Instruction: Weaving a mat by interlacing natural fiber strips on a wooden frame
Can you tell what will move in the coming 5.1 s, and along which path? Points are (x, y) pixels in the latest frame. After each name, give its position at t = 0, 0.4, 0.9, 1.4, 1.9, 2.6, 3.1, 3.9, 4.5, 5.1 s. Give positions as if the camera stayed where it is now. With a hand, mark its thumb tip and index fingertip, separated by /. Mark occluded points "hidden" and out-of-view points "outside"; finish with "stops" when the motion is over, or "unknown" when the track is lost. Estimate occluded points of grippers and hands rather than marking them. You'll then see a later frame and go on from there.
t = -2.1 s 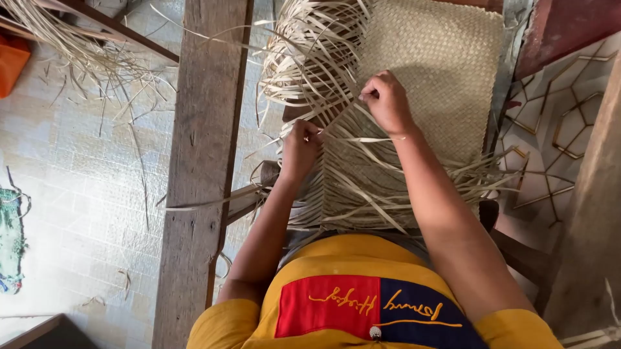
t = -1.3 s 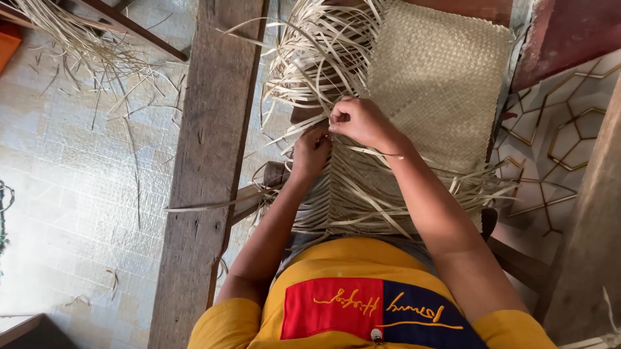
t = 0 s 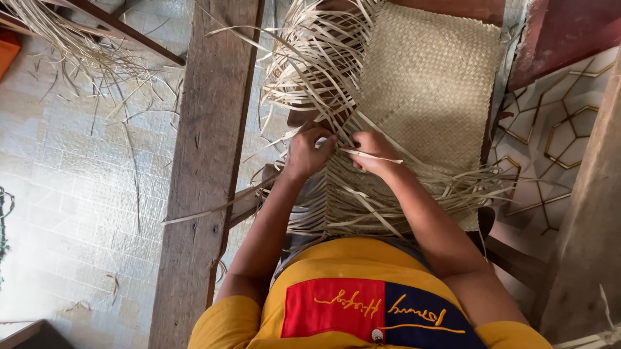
left hand: (334, 138)/(332, 136) (337, 133)/(332, 135) (335, 134)/(332, 129) (335, 123)/(333, 124) (342, 123)/(330, 129) (336, 118)/(325, 131) (341, 119)/(343, 117) (341, 111)/(337, 120) (348, 116)/(347, 111) (351, 111)/(347, 108)
right hand: (343, 152)/(352, 159) (336, 122)/(336, 121) (328, 119)/(330, 117) (343, 118)/(354, 117) (340, 94)/(344, 102) (354, 140)/(374, 138) (349, 120)/(354, 119) (356, 120)/(364, 122) (356, 95)/(358, 99) (358, 100)/(370, 102)

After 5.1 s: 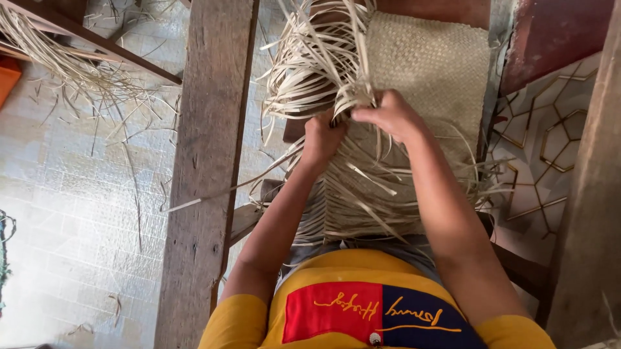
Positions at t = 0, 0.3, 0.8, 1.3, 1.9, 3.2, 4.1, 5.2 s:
left hand: (347, 126)/(343, 124) (343, 121)/(342, 118) (347, 126)/(347, 124) (349, 119)/(345, 121) (346, 116)/(342, 116) (356, 115)/(349, 124) (292, 76)/(261, 71) (326, 150)/(326, 147)
right hand: (353, 117)/(364, 118) (362, 123)/(366, 117) (355, 102)/(354, 110) (348, 106)/(357, 104) (364, 129)/(373, 127) (383, 97)/(396, 65) (481, 184)/(490, 202) (353, 137)/(348, 120)

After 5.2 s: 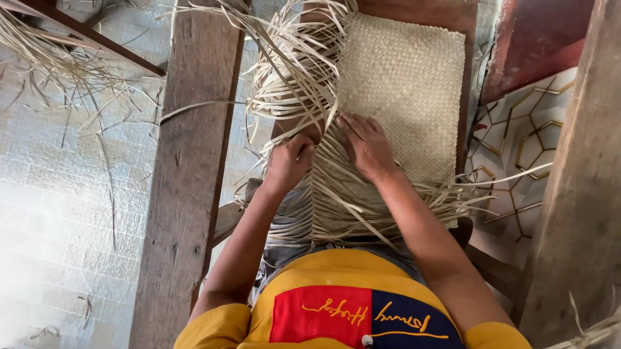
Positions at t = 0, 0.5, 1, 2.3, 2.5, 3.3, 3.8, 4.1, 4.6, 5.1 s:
left hand: (314, 149)/(314, 147) (290, 173)/(292, 170) (264, 214)/(262, 196) (315, 144)/(310, 144) (319, 143)/(314, 144) (328, 118)/(328, 113) (316, 109)/(322, 98) (325, 134)/(327, 129) (302, 163)/(303, 164) (295, 175)/(297, 172)
right hand: (342, 137)/(337, 120) (340, 138)/(337, 120) (339, 140)/(336, 122) (343, 109)/(338, 102) (335, 105)/(330, 111) (329, 117)/(328, 114) (328, 121)/(330, 117) (349, 110)/(344, 95) (365, 109)/(372, 86) (369, 112)/(381, 89)

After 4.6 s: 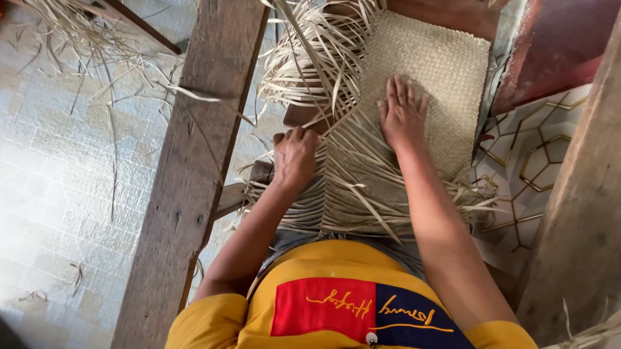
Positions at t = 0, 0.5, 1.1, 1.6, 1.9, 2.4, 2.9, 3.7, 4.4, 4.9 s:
partly woven straw mat with loose fiber strips: (401, 126) (399, 128) (401, 131) (404, 128) (402, 125) (401, 123) (399, 120) (401, 120) (392, 117) (390, 113)
left hand: (312, 148)/(313, 149) (303, 159)/(305, 157) (313, 141)/(312, 126) (338, 126)/(335, 125) (330, 133)/(331, 130) (322, 137)/(322, 133) (333, 131)/(323, 123) (336, 128)/(333, 130) (332, 125)/(335, 123) (333, 126)/(332, 123)
right hand: (380, 101)/(390, 79) (384, 105)/(398, 84) (391, 108)/(406, 88) (392, 108)/(408, 89) (390, 107)/(406, 88) (380, 106)/(387, 82) (381, 100)/(393, 80) (381, 103)/(391, 81) (340, 119)/(343, 116) (333, 121)/(338, 121)

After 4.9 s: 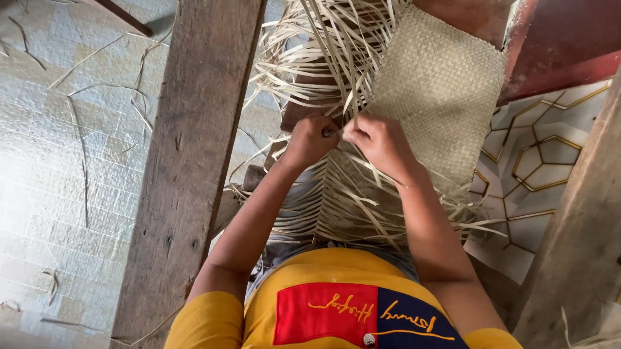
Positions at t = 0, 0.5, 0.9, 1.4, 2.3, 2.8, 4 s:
partly woven straw mat with loose fiber strips: (403, 126) (399, 125) (401, 124) (402, 124) (405, 127) (405, 124) (424, 146)
right hand: (342, 135)/(349, 137) (360, 137)/(365, 139) (364, 122)/(368, 121) (343, 140)/(348, 137) (344, 114)/(342, 115) (348, 120)/(358, 126) (350, 118)/(355, 120)

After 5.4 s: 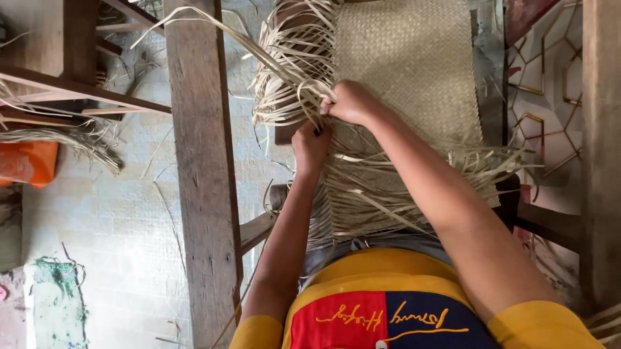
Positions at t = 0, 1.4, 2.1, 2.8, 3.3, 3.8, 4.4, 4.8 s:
left hand: (326, 127)/(322, 137) (334, 117)/(329, 130) (333, 114)/(330, 127) (343, 114)/(336, 118) (340, 110)/(343, 110) (334, 109)/(338, 108) (345, 107)/(341, 113) (350, 111)/(340, 113)
right hand: (321, 114)/(330, 112) (329, 101)/(342, 100) (341, 116)/(359, 108) (332, 89)/(336, 80) (349, 113)/(366, 110) (354, 114)/(366, 104) (347, 89)/(348, 87) (343, 91)/(350, 86)

